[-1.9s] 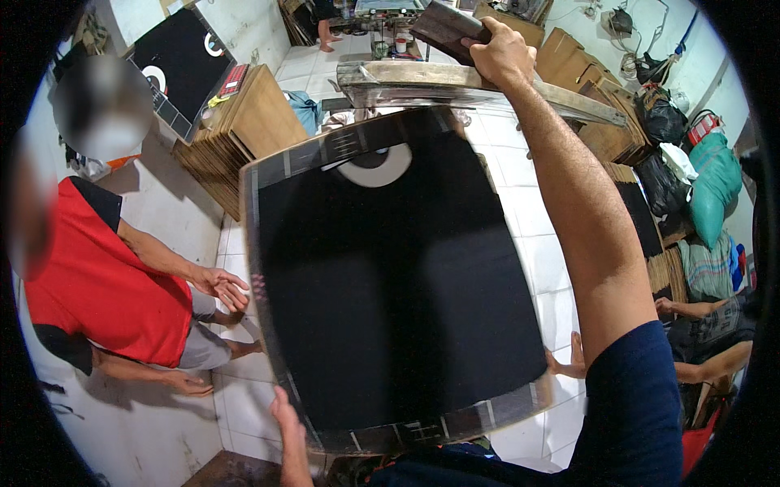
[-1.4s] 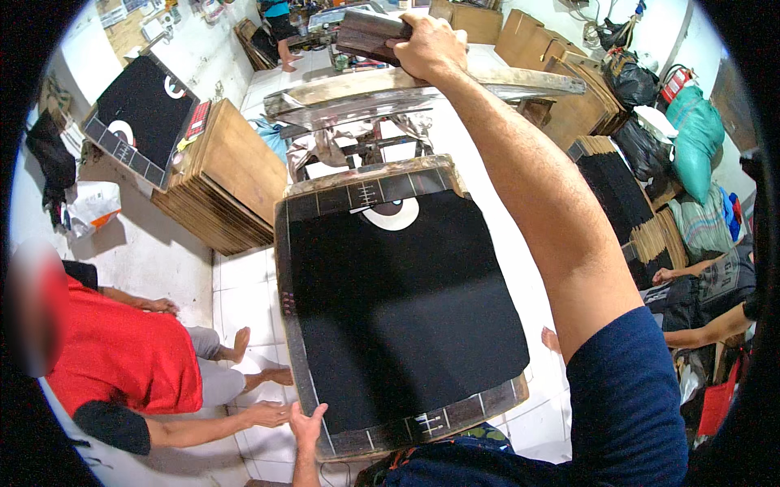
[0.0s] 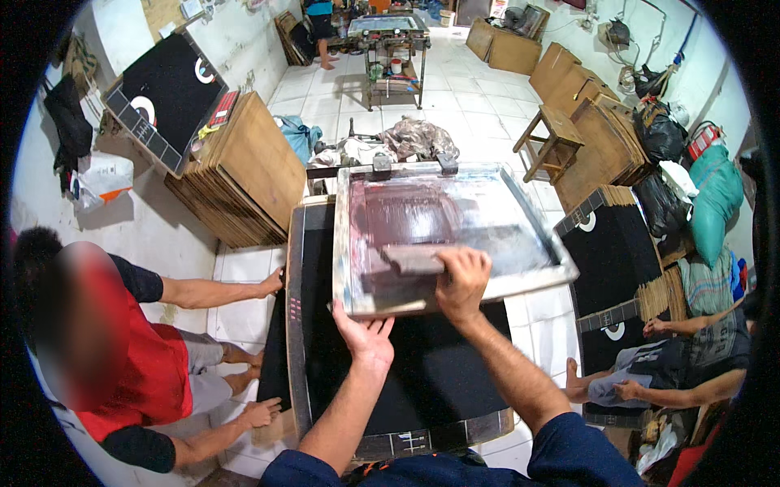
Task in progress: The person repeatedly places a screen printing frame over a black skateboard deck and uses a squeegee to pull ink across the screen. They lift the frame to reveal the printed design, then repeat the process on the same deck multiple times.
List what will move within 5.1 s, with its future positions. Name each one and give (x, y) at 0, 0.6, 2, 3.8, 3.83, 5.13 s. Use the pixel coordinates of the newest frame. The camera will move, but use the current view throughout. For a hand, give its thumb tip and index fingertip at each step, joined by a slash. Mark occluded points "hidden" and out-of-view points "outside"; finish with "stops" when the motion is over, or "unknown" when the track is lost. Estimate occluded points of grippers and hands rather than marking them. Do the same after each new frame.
dark wooden squeegee: (429, 259) (400, 204) (409, 255) (448, 146) (445, 134) (434, 79)
hinged screen printing frame: (441, 226) (428, 249) (430, 250) (449, 178) (446, 172) (442, 125)
board with black fabric, yellow marks: (273, 365) (273, 365) (273, 365) (273, 365) (273, 365) (317, 350)
left hand: (333, 300)/(356, 298) (386, 348)/(340, 319) (377, 344)/(344, 323) (366, 344)/(304, 303) (370, 393)/(301, 349) (205, 381)/(210, 393)
right hand: (446, 265)/(439, 251) (399, 210)/(399, 199) (415, 258)/(410, 250) (457, 162)/(461, 140) (455, 154)/(459, 132) (454, 84)/(465, 60)

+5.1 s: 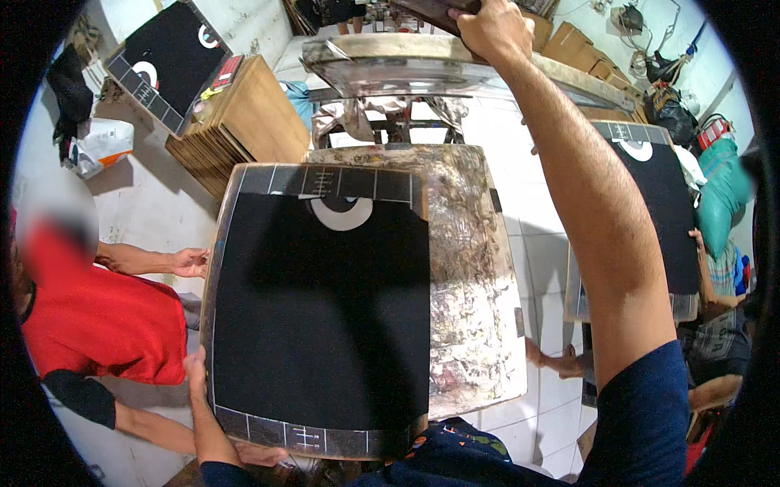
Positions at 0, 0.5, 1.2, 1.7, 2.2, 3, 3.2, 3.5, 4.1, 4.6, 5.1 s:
dark wooden squeegee: (444, 11) (447, 20) hidden hidden (447, 24) (415, 170) (410, 163) (416, 207) (416, 214) (417, 209) (419, 182)
hinged screen printing frame: (451, 73) (445, 72) (437, 63) (429, 59) (451, 100) (435, 209) stops
board with black fabric, yellow marks: (317, 310) (400, 288) (405, 295) (402, 291) (409, 283) (393, 293) stops
left hand: (198, 341)/(203, 355) (258, 318)/(260, 321) (307, 370)/(287, 368) (305, 361)/(280, 355) (312, 338)/(278, 330) (389, 312)/(348, 278) (387, 313)/(346, 279) (386, 313)/(345, 278) (385, 311)/(343, 275) (382, 304)/(348, 278) (386, 306)/(358, 279)
right hand: (463, 15)/outside (460, 12)/outside outside outside (459, 40)/(468, 21) (422, 179)/(416, 168) (409, 173)/(410, 160) (417, 208)/(414, 194) (419, 217)/(417, 202) (428, 211)/(420, 199) (421, 193)/(422, 177)

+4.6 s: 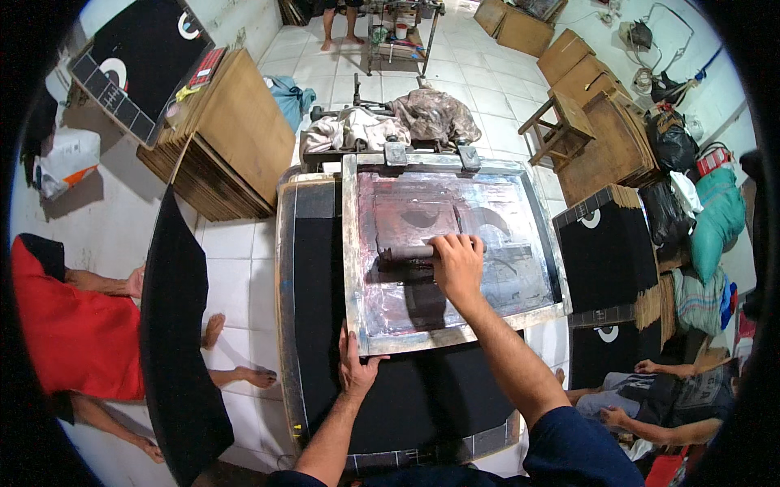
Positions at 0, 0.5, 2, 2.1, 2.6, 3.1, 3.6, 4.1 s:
dark wooden squeegee: (429, 252) (429, 216) (511, 38) (508, 27) hidden hidden hidden hidden
hinged screen printing frame: (448, 248) (443, 246) (492, 117) (491, 104) (481, 90) (473, 101) (468, 104) (453, 87)
board with black printed fabric: (180, 335) (180, 335) (180, 335) (180, 335) (265, 340) (401, 322) (399, 346) (401, 338)
left hand: (386, 352)/(349, 331) (390, 355)/(360, 330) (259, 329)/(217, 309) (211, 346)/(190, 336) (161, 399)/(153, 399) (249, 406)/(263, 409) (297, 440)/(285, 436) (303, 434)/(280, 427)
right hand: (441, 254)/(433, 242) (431, 229)/(432, 211) (530, 69)/(541, 39) (526, 53)/(537, 25) (528, 38)/(541, 20) (524, 36)/(540, 20) (527, 26)/(539, 6) outside

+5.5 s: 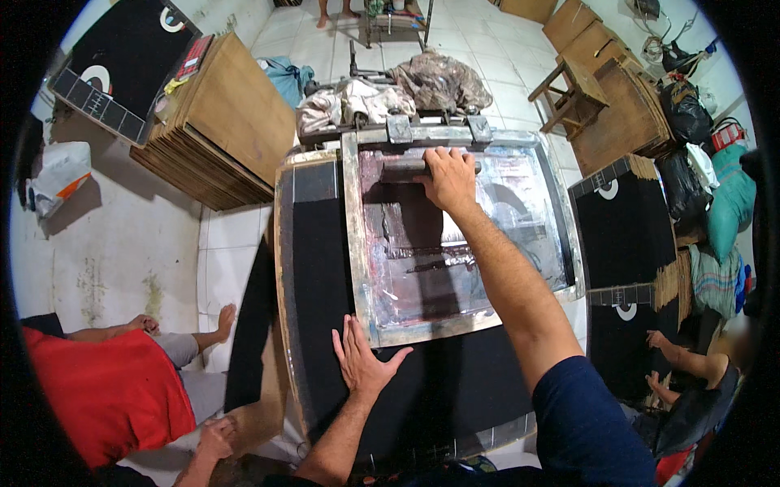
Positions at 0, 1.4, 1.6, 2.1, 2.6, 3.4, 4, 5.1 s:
dark wooden squeegee: (429, 167) (441, 215) (443, 223) (430, 169) (469, 286) outside hidden hidden
hinged screen printing frame: (456, 231) (459, 235) (459, 234) (459, 233) (478, 229) (484, 59) (478, 48) (449, 29)
board with black fabric, red dot: (253, 353) (253, 353) (253, 353) (253, 353) (253, 353) (253, 353) (278, 323) (407, 326)
left hand: (409, 350)/(353, 316) (395, 345)/(357, 325) (398, 345)/(363, 325) (399, 346)/(368, 325) (391, 338)/(351, 322) (262, 376)/(228, 361) (184, 399)/(180, 400) (279, 406)/(291, 406)
right hand: (426, 177)/(429, 163) (443, 222)/(439, 205) (444, 232)/(442, 211) (426, 184)/(428, 161) (487, 294)/(478, 275) outside outside outside

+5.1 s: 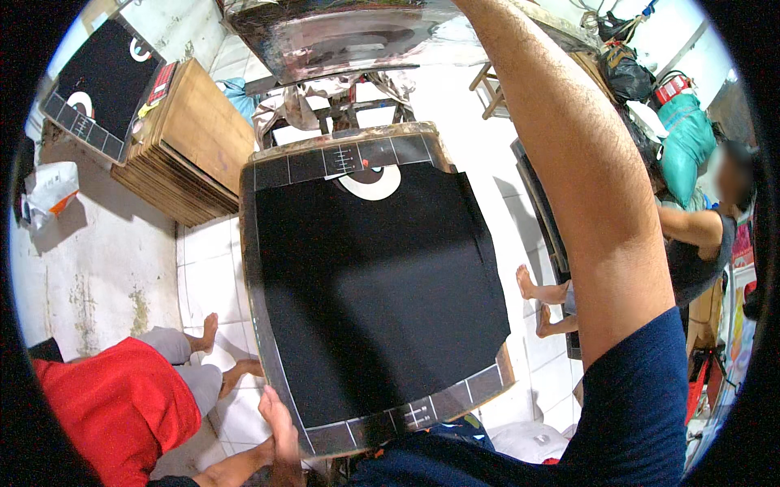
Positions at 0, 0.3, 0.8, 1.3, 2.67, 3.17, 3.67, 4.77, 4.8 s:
dark wooden squeegee: hidden hidden hidden hidden hidden (399, 34) (394, 198) (364, 158) (365, 165)
hinged screen printing frame: (372, 30) (382, 49) (372, 42) (374, 38) (372, 41) (413, 95) (405, 191) (395, 194) (395, 194)
board with black fabric, red dot: (372, 286) (407, 271) (371, 289) stops
left hand: (266, 384)/(278, 385) (285, 375)/(297, 377) (299, 397)/(286, 392) (298, 396)/(276, 387) (293, 391)/(273, 386) (313, 337)/(271, 319) (325, 289)/(306, 296) (358, 304)/(311, 278) (359, 304)/(311, 278)
right hand: outside outside outside outside outside (419, 54)/(420, 26) (399, 206)/(389, 190) (360, 169)/(361, 155) (365, 176)/(364, 162)

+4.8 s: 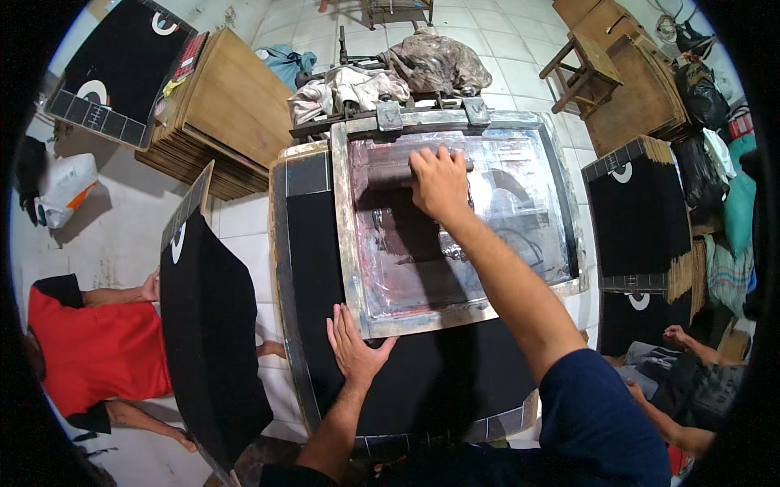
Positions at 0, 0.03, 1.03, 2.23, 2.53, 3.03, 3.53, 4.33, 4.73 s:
dark wooden squeegee: (420, 169) (421, 179) (440, 214) (473, 261) (495, 30) outside outside hidden hidden
hinged screen printing frame: (453, 219) (453, 219) (457, 218) (489, 201) (478, 103) (489, 48) (481, 33) (457, 23) (437, 11)
board with black printed fabric: (210, 323) (210, 323) (210, 323) (210, 323) (210, 323) (210, 323) (305, 319) (400, 328) (402, 321)
left hand: (394, 334)/(344, 306) (394, 334)/(344, 306) (395, 331)/(360, 316) (379, 319)/(301, 303) (281, 290)/(191, 260) (194, 360)/(180, 361) (211, 383)/(220, 388) (306, 409)/(291, 402) (309, 403)/(291, 397)
right hand: (415, 181)/(417, 166) (420, 191)/(420, 175) (437, 224)/(435, 206) (490, 276)/(489, 257) (516, 67)/(525, 19) outside outside outside unknown

